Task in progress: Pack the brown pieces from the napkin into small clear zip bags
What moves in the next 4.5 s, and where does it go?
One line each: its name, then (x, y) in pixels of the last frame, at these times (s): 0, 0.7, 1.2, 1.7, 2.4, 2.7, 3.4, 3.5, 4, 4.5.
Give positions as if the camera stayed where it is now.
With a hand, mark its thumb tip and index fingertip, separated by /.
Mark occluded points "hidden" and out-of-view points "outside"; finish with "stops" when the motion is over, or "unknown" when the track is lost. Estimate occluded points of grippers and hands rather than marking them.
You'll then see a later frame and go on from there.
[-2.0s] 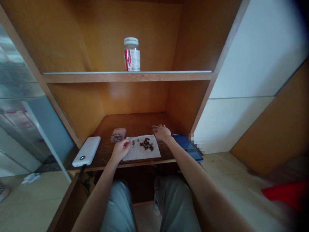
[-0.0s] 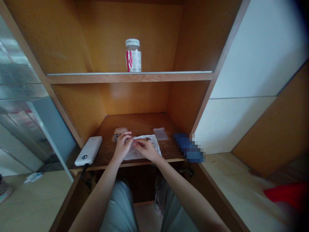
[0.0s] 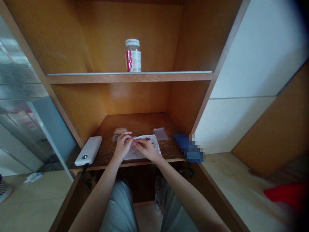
small brown piece: hidden hidden hidden hidden hidden hidden (143, 141) (142, 139) (135, 139) hidden
left hand: (131, 138)/(134, 140) (134, 142)/(135, 144) (134, 143)/(134, 146) (133, 145)/(135, 136) (137, 149)/(134, 137) (134, 146)/(131, 138) stops
right hand: (135, 145)/(131, 143) (137, 143)/(133, 146) (137, 144)/(134, 142) (136, 146)/(132, 138) (139, 143)/(136, 139) (145, 137)/(143, 138) (144, 141)/(144, 143) (143, 138)/(143, 140) (136, 137)/(135, 139) (141, 144)/(141, 144)

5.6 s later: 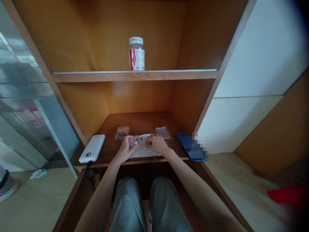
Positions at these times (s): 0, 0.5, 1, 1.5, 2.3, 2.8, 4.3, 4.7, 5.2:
small clear zip bag: (133, 142) (133, 141) (133, 142) (133, 142) (133, 142) (133, 142) (133, 141) (138, 137) (142, 131)
small brown piece: (147, 143) (138, 138) hidden hidden hidden hidden hidden hidden hidden
small brown piece: hidden hidden (148, 141) (148, 142) (141, 137) hidden hidden hidden hidden
left hand: (137, 145)/(133, 138) (137, 145)/(133, 138) (137, 145)/(133, 139) (137, 146)/(133, 139) (137, 145)/(133, 139) (137, 146)/(133, 139) (137, 145)/(132, 137) (136, 134)/(135, 133) (142, 130)/(142, 132)
right hand: (146, 145)/(148, 145) (139, 136)/(139, 138) (150, 146)/(149, 146) (146, 144)/(147, 144) (142, 137)/(141, 139) (141, 139)/(139, 139) (135, 142)/(135, 143) (142, 133)/(142, 134) (145, 131)/(145, 129)

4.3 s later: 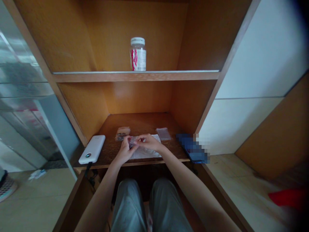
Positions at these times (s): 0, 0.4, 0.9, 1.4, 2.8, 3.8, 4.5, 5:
small clear zip bag: (134, 142) (139, 138) (143, 132) (144, 138) (143, 139) (144, 140) (144, 141) (144, 143)
left hand: (137, 146)/(132, 138) (137, 135)/(135, 133) (142, 131)/(143, 133) (142, 135)/(142, 136) (140, 133)/(141, 133) (140, 134)/(141, 135) (142, 135)/(142, 137) (143, 137)/(143, 138)
right hand: (136, 142)/(136, 144) (144, 134)/(143, 134) (146, 132)/(146, 130) (145, 138)/(142, 136) (147, 134)/(145, 136) (150, 132)/(147, 136) (147, 135)/(145, 137) (146, 136)/(145, 137)

